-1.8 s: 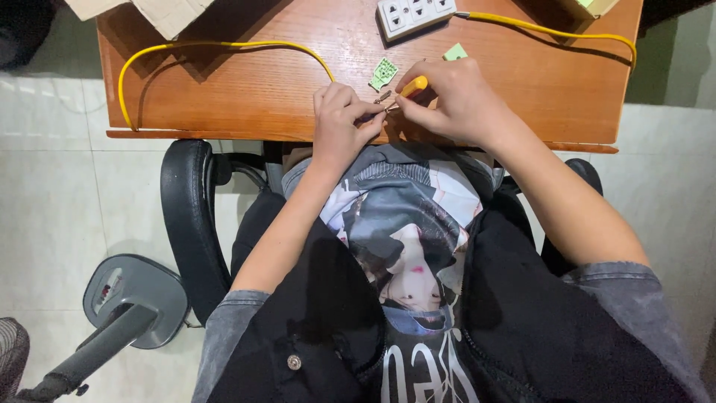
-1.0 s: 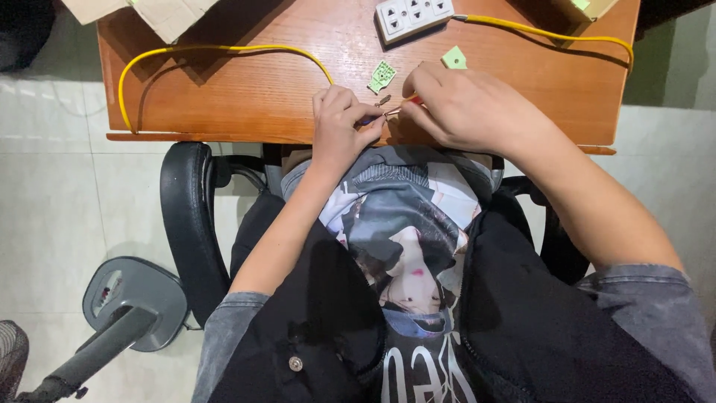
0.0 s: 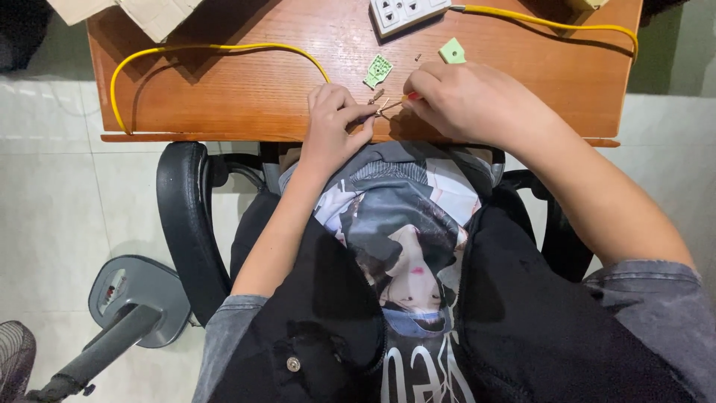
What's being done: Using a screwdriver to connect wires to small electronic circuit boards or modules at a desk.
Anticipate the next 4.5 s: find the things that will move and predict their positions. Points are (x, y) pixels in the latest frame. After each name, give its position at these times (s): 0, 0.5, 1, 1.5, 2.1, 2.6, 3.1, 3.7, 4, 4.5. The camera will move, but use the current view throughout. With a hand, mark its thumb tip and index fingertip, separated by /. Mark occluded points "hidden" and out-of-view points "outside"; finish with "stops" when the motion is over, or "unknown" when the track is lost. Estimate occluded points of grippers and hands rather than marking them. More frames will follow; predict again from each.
yellow and red screwdriver: (409, 97) (409, 97) (404, 97) (407, 103) (406, 112) (399, 108) (405, 102) (401, 103) (414, 106) (407, 108)
left hand: (374, 116)/(377, 110) (373, 112)/(372, 109) (375, 108)/(374, 111) (380, 112)/(380, 108) (381, 112)/(376, 111) (376, 108)/(368, 120) stops
right hand: (408, 100)/(423, 91) (406, 101)/(421, 91) (400, 99)/(420, 92) (389, 109)/(433, 99) (379, 122)/(397, 92) (398, 120)/(421, 110) (388, 99)/(386, 61) (394, 110)/(432, 101) (392, 113)/(445, 106) (414, 111)/(428, 100)

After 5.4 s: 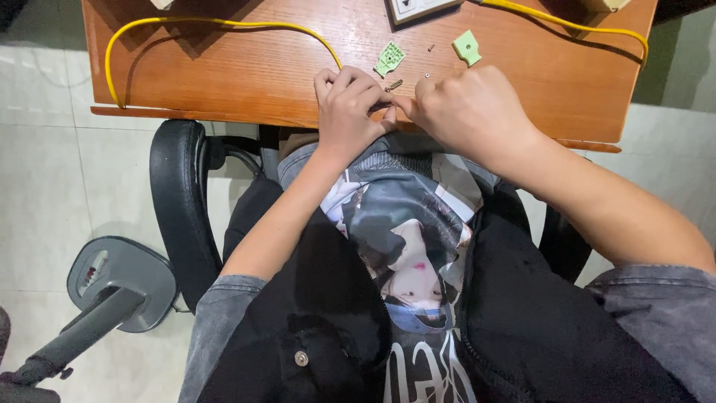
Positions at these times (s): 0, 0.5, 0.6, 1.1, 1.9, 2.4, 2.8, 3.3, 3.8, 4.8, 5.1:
yellow and red screwdriver: (412, 100) (413, 97) (416, 98) (415, 99) (415, 99) (417, 95) (438, 89) (423, 95) (426, 93) (446, 86) (443, 91)
yellow power cable: (214, 21) (215, 19) (216, 19) (219, 19) (219, 18) (220, 20) (219, 19) (220, 19) (218, 17) (228, 19) (225, 19)
left hand: (390, 102)/(381, 106) (388, 111)/(388, 103) (386, 110)/(389, 103) (390, 105)/(386, 107) (388, 102)/(384, 103) (391, 96)/(387, 99) (392, 94)/(390, 98) (394, 94)/(393, 99) (400, 96)/(396, 93) stops
right hand: (399, 99)/(446, 108) (414, 90)/(457, 98) (415, 91)/(458, 99) (416, 90)/(458, 95) (415, 89)/(456, 94) (420, 81)/(461, 92) (433, 73)/(470, 92) (428, 78)/(466, 95) (429, 78)/(466, 90) (444, 67)/(469, 95) (445, 68)/(470, 104)

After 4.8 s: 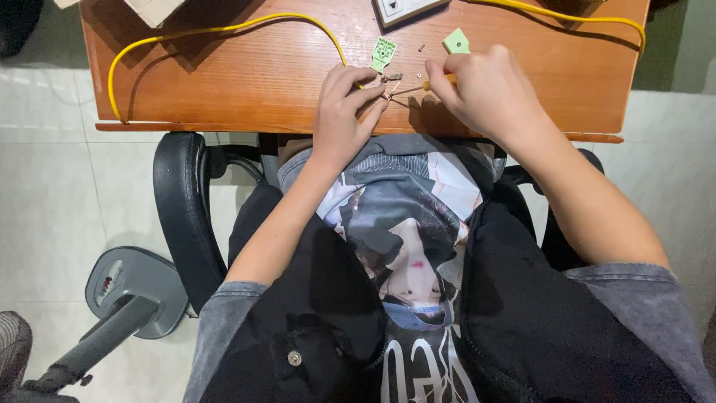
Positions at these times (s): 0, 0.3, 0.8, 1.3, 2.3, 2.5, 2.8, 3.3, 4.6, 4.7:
yellow and red screwdriver: (436, 83) (433, 88) (411, 98) (427, 85) (429, 83) (429, 83) (429, 84) (462, 55) (447, 76) (446, 80)
yellow power cable: (217, 30) (215, 31) (211, 29) (210, 29) (209, 25) (209, 24) (204, 26) (197, 21) (220, 29) (223, 31)
metal plug prong: (394, 91) (392, 92) (388, 95) (385, 92) (389, 91) (389, 89) (398, 86) (398, 86) (417, 86) (416, 86)
left hand: (386, 96)/(384, 89) (394, 100)/(385, 91) (388, 96)/(388, 96) (377, 93)/(375, 96) (364, 88)/(367, 91) (364, 88)/(366, 89) (369, 90)/(370, 89) (365, 84)/(367, 86) (386, 91)/(388, 87) (390, 93)/(391, 87)
right hand: (433, 65)/(460, 91) (433, 66)/(461, 100) (410, 103)/(429, 96) (424, 90)/(434, 76) (431, 88)/(441, 76) (429, 89)/(442, 75) (427, 91)/(438, 75) (458, 55)/(450, 50) (404, 96)/(442, 102) (398, 99)/(437, 104)

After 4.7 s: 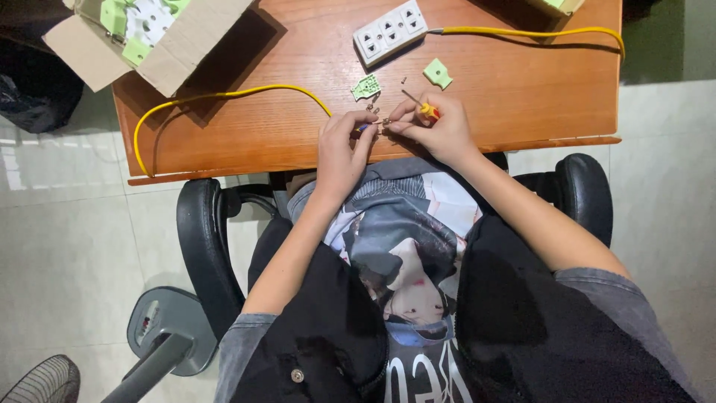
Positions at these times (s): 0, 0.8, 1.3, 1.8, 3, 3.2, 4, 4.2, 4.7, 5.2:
yellow and red screwdriver: (425, 109) (417, 124) (413, 136) (411, 138) (408, 136) (413, 135) (412, 146) (409, 150) (415, 135) (429, 137)
metal plug prong: (388, 121) (384, 131) (384, 139) (384, 140) (385, 144) (385, 143) (385, 144) (385, 144) (383, 146) (379, 147)
left hand: (376, 126)/(376, 121) (374, 131)/(374, 129) (376, 136)/(376, 136) (381, 148)/(382, 135) (382, 148)/(384, 137) (382, 146)/(384, 136) (380, 144)/(383, 137) (383, 145)/(383, 139) (381, 145)/(378, 140) (378, 144)/(375, 142)
right hand: (384, 130)/(420, 130) (388, 132)/(419, 136) (384, 137)/(410, 146) (384, 138)/(409, 144) (390, 138)/(407, 143) (392, 136)/(408, 139) (392, 138)/(410, 147) (402, 140)/(410, 151) (409, 141)/(415, 140) (423, 138)/(432, 135)

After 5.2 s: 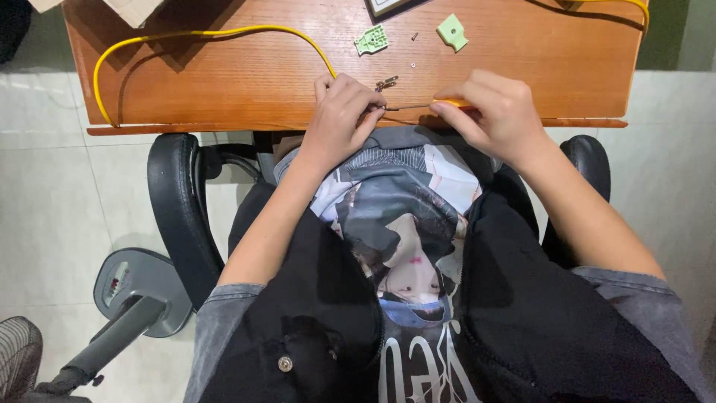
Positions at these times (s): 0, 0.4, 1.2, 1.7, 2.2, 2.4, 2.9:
yellow and red screwdriver: (441, 104) (433, 107) (413, 84) (416, 88) (419, 88) (417, 94) (404, 100)
right hand: (435, 104)/(444, 102) (426, 109)/(438, 102) (397, 98)/(443, 80) (405, 97)/(447, 79) (409, 94)/(445, 74) (407, 108)/(423, 73) (401, 93)/(450, 84)

